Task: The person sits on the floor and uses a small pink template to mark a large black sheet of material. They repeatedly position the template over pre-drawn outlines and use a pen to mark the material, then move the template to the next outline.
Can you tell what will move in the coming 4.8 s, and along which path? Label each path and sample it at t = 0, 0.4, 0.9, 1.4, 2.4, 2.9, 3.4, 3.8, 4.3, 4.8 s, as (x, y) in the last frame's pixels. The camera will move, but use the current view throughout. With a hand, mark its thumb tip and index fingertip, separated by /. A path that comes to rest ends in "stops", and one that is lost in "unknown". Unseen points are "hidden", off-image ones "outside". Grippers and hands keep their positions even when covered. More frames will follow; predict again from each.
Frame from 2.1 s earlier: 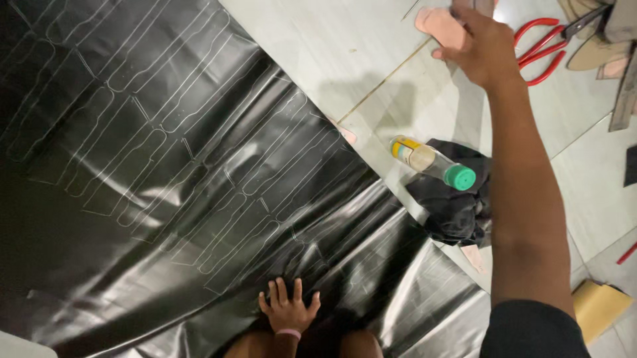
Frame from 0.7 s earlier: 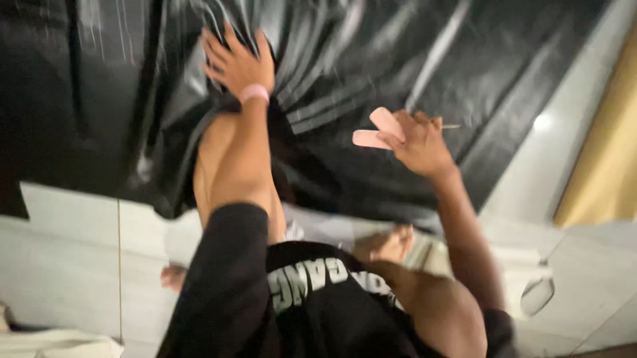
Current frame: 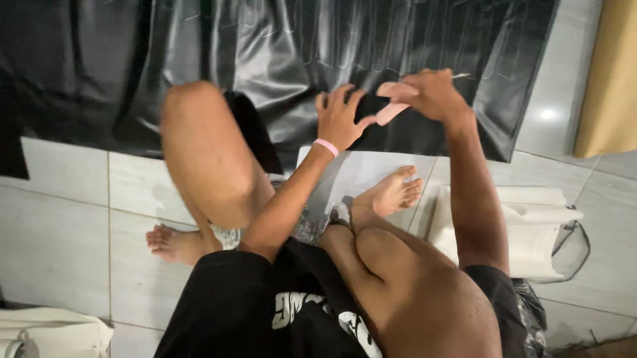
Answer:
short pink template: (390, 112) (360, 93) (354, 107) (338, 99) (333, 94) (353, 82) (336, 84) stops
long pink template: (396, 91) (425, 61) (449, 68) stops
thin marking pen: (459, 76) (468, 100) (421, 125) (399, 128) (397, 127) (423, 116) (407, 117) stops
left hand: (374, 117)/(363, 95) (334, 111)/(337, 95) (352, 130)/(352, 108) (310, 101)/(309, 85) (322, 115)/(327, 90) (345, 103)/(348, 77) (317, 108)/(323, 93) (325, 113)/(334, 98) (324, 115)/(336, 101) (332, 128)/(340, 114)
right hand: (389, 93)/(393, 82) (419, 60)/(428, 53) (363, 126)/(373, 100) (340, 126)/(348, 98) (336, 123)/(348, 97) (363, 110)/(374, 83) (343, 115)/(353, 89) stops

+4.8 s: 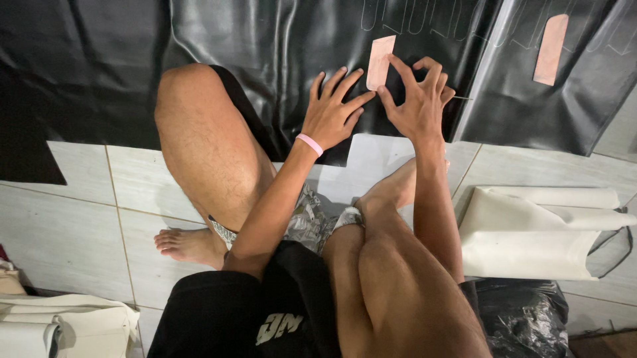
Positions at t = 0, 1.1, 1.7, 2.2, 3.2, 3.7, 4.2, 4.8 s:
short pink template: (380, 64) (396, 61) (411, 61) (398, 112) (410, 122) (410, 122) (411, 117) (586, 105)
long pink template: (550, 50) (550, 50) (550, 50) (550, 50) (550, 50) (550, 50) (587, 84) (598, 125)
thin marking pen: (461, 97) (467, 76) (459, 93) (452, 141) (554, 168) (516, 189) (579, 160) (567, 170)
left hand: (361, 112)/(372, 95) (363, 103)/(371, 95) (371, 97)/(368, 95) (374, 96)/(368, 95) (291, 28)/outside outside (336, 126)/(331, 92) (478, 130)/(474, 101)
right hand: (379, 92)/(392, 60) (384, 77)/(389, 46) (386, 61)/(426, 27) (389, 126)/(407, 100) (517, 112)/(562, 91) (463, 144)/(494, 130) (567, 94)/(578, 84) (515, 143)/(537, 131)

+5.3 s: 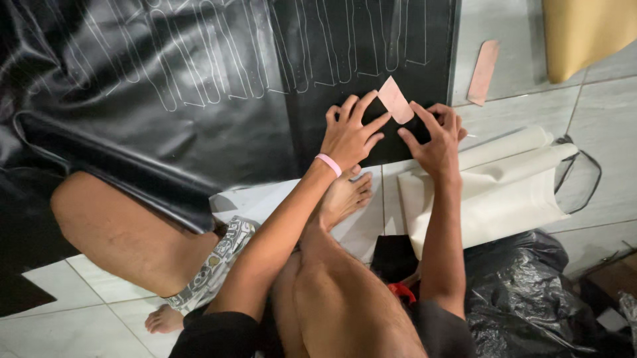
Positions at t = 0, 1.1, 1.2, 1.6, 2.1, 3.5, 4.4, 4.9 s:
short pink template: (395, 100) (399, 95) (399, 96) (397, 97) (396, 96) (398, 143) stops
thin marking pen: (471, 136) (467, 131) (468, 131) (461, 135) (459, 137) hidden (464, 165) hidden
left hand: (379, 137)/(386, 117) (371, 136)/(387, 118) (373, 145)/(389, 131) (377, 146)/(390, 127) stops
right hand: (402, 135)/(414, 108) (399, 125)/(407, 106) (398, 125)/(406, 106) (403, 119)/(406, 105) (398, 120)/(406, 105) (409, 150)/(413, 139) (402, 163)/(408, 140) (405, 158)/(406, 140)

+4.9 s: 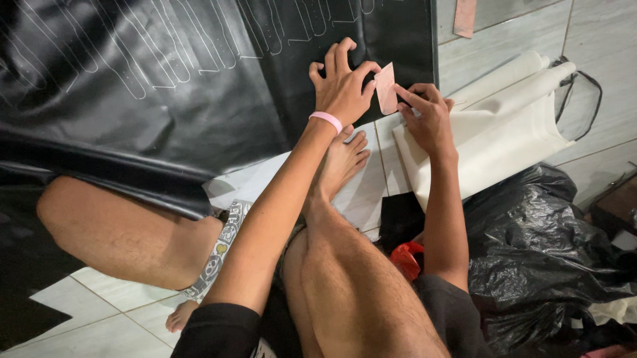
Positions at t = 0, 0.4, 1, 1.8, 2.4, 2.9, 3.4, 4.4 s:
short pink template: (385, 88) (384, 86) (449, 11) (240, 93) (246, 77) (242, 85) (241, 88) (229, 94)
thin marking pen: hidden hidden hidden (352, 92) hidden hidden (336, 62) (306, 82)
left hand: (374, 86)/(375, 75) (268, 110)/(262, 93) (292, 102)/(267, 78) (227, 136)/(207, 115) (258, 100)/(245, 58) (245, 103)/(224, 76) (262, 118)/(240, 78) (220, 112)/(211, 97)
right hand: (398, 109)/(396, 89) (368, 98)/(396, 65) (428, 14)/outside (291, 92)/(299, 48) (332, 64)/(337, 63) (340, 63)/(344, 53) (341, 66)/(340, 48) (251, 116)/(238, 81)

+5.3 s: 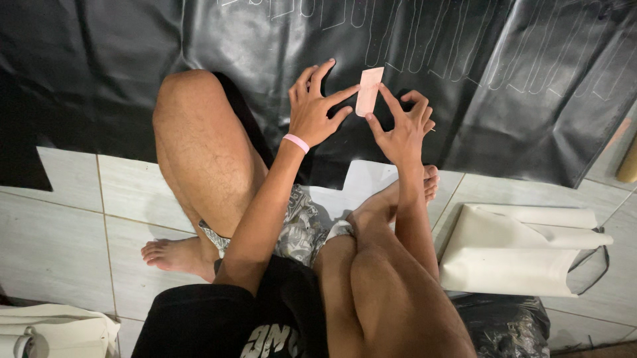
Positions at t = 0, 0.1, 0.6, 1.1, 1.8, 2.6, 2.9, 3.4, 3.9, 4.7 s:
short pink template: (369, 92) (369, 92) (369, 91) (369, 91) (369, 91) (368, 91) (371, 79) (370, 91) (370, 92) (389, 99)
thin marking pen: (433, 129) (433, 130) (433, 129) hidden hidden (381, 68) (388, 68) (365, 119) (393, 108) (446, 143)
left hand: (350, 112)/(356, 93) (351, 112)/(357, 93) (356, 105)/(356, 93) (363, 108)/(379, 90) (366, 108)/(382, 98) (363, 107)/(374, 96) (373, 99)/(371, 87) (357, 99)/(365, 94) (359, 100)/(369, 78) (364, 117)/(377, 97)
right hand: (367, 119)/(382, 89) (367, 119)/(382, 88) (367, 117)/(382, 88) (410, 90)/(413, 79) (378, 96)/(374, 93) (400, 71)/(391, 70) (410, 82)/(399, 77) (385, 134)/(375, 125) (412, 125)/(404, 117) (386, 127)/(400, 107)

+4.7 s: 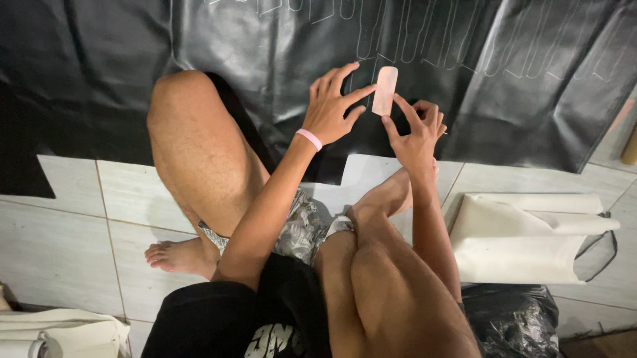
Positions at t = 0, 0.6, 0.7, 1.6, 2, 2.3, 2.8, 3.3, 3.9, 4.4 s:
short pink template: (384, 91) (384, 89) (384, 88) (387, 79) (386, 87) (385, 87) (388, 89) (388, 89) (391, 93) (409, 93)
thin marking pen: (445, 133) (445, 133) (444, 132) (398, 115) (378, 108) (388, 104) (401, 97) (400, 93) (403, 119) (471, 132)
left hand: (360, 110)/(373, 89) (361, 109)/(373, 87) (361, 110)/(374, 87) (387, 104)/(390, 84) (382, 106)/(389, 94) (379, 103)/(394, 87) (384, 99)/(390, 86) (378, 99)/(387, 95) (387, 88)/(390, 80) (389, 109)/(389, 98)
right hand: (383, 120)/(396, 98) (384, 117)/(395, 97) (383, 117)/(395, 96) (428, 90)/(440, 77) (402, 117)/(392, 106) (401, 83)/(400, 82) (418, 120)/(404, 108) (416, 117)/(406, 100) (429, 135)/(419, 132) (402, 122)/(422, 94)

